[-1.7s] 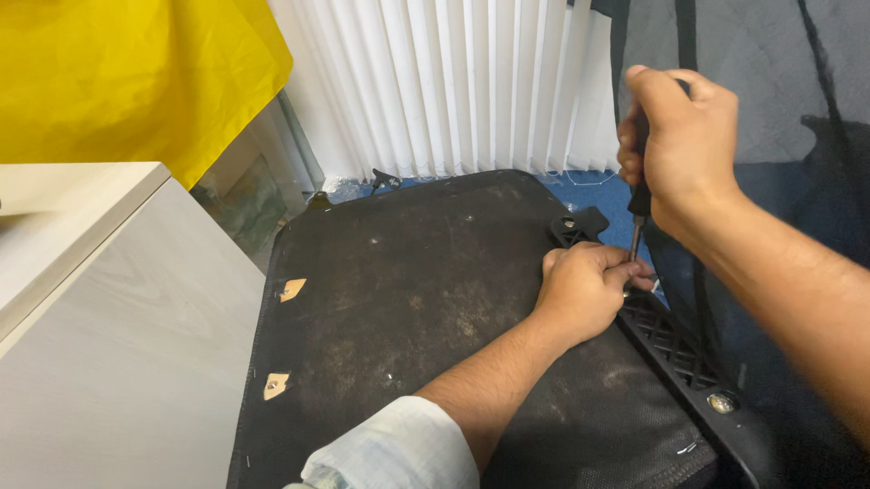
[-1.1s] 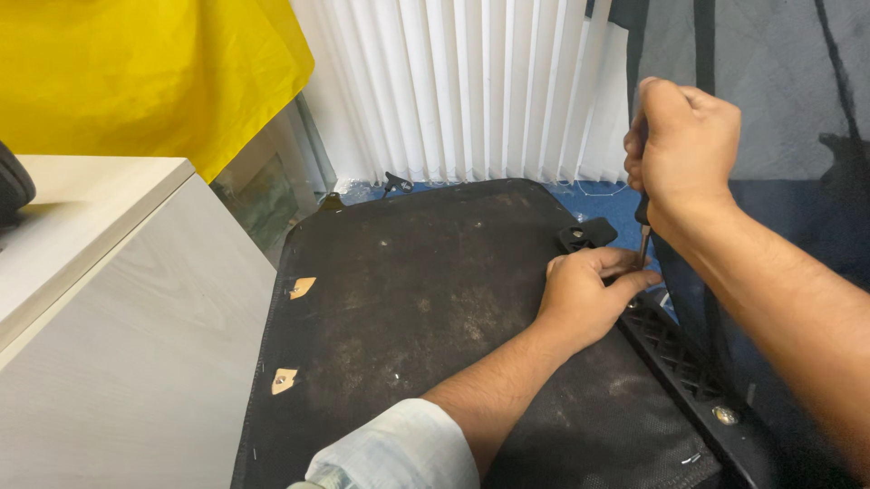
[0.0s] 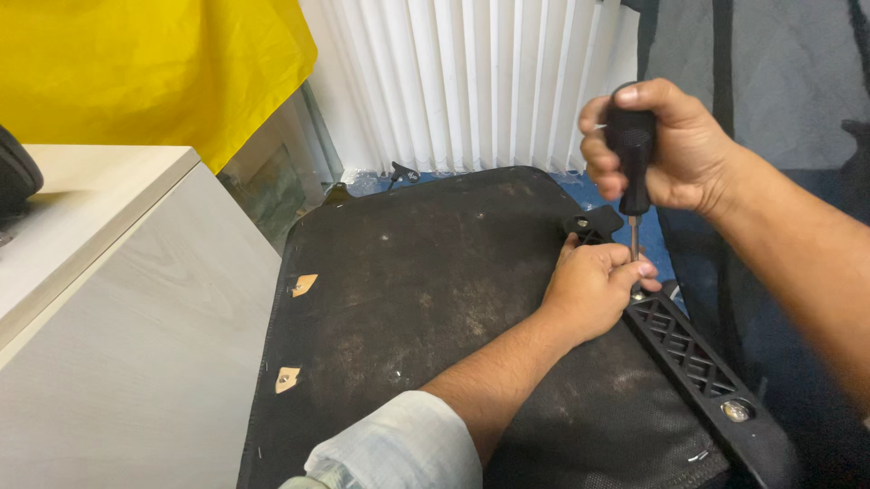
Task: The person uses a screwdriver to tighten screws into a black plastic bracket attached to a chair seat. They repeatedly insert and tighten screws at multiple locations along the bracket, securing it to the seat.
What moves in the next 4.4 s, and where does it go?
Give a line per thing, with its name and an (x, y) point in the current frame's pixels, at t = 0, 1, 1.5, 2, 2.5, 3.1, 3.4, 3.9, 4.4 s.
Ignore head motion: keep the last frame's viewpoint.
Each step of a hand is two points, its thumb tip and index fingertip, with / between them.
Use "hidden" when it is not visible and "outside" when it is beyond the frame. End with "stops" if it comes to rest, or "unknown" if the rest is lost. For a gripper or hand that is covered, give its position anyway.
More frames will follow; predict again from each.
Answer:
black-handled screwdriver: (633, 187) (626, 197) (631, 191) (647, 182) (685, 195) (663, 194) (663, 191) (649, 191) (630, 196)
left hand: (650, 259)/(653, 272) (642, 257)/(639, 267) (646, 256)/(642, 264) (651, 263)/(644, 271) (661, 270)/(648, 265) (655, 268)/(643, 252) (648, 260)/(653, 266) stops
right hand: (616, 92)/(605, 139) (632, 72)/(612, 124) (612, 74)/(614, 128) (638, 67)/(623, 121) (718, 61)/(701, 102) (676, 71)/(668, 112) (662, 67)/(649, 122) (656, 68)/(643, 108) (619, 84)/(616, 140)

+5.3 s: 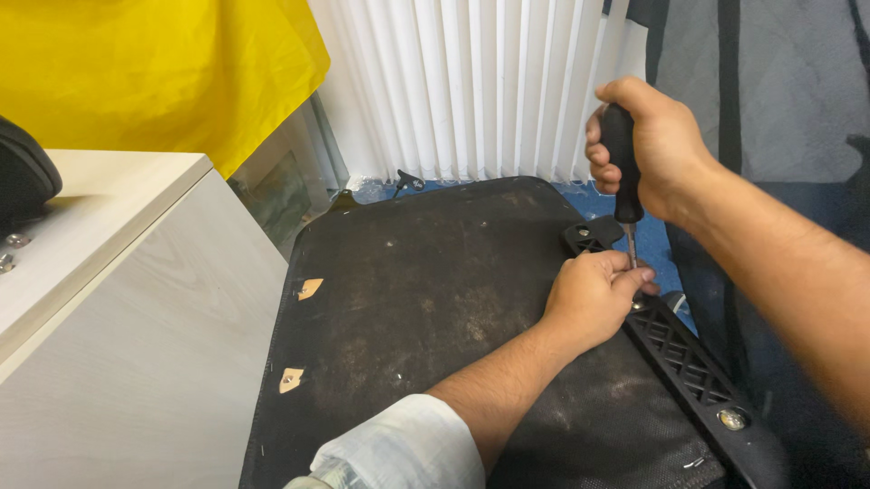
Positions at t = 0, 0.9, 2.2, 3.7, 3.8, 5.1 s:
black-handled screwdriver: (628, 201) (646, 197) (636, 200) (629, 204) (627, 208) (636, 203)
right hand: (607, 89)/(597, 137) (631, 85)/(614, 128) (621, 87)/(615, 134) (606, 89)/(612, 145) (607, 93)/(609, 147) (625, 87)/(601, 141)

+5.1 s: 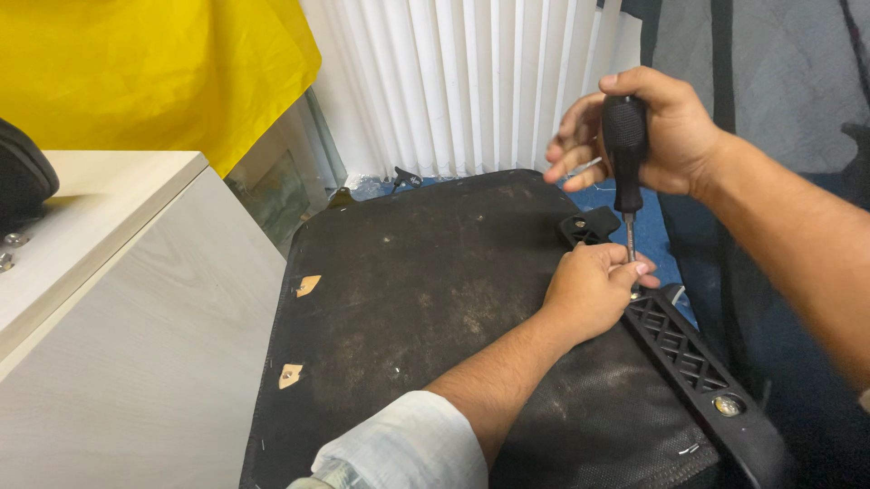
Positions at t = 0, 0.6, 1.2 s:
black-handled screwdriver: (628, 193) (637, 190) (657, 193)
right hand: (613, 77)/(592, 132) (635, 65)/(622, 118) (662, 70)/(655, 104)

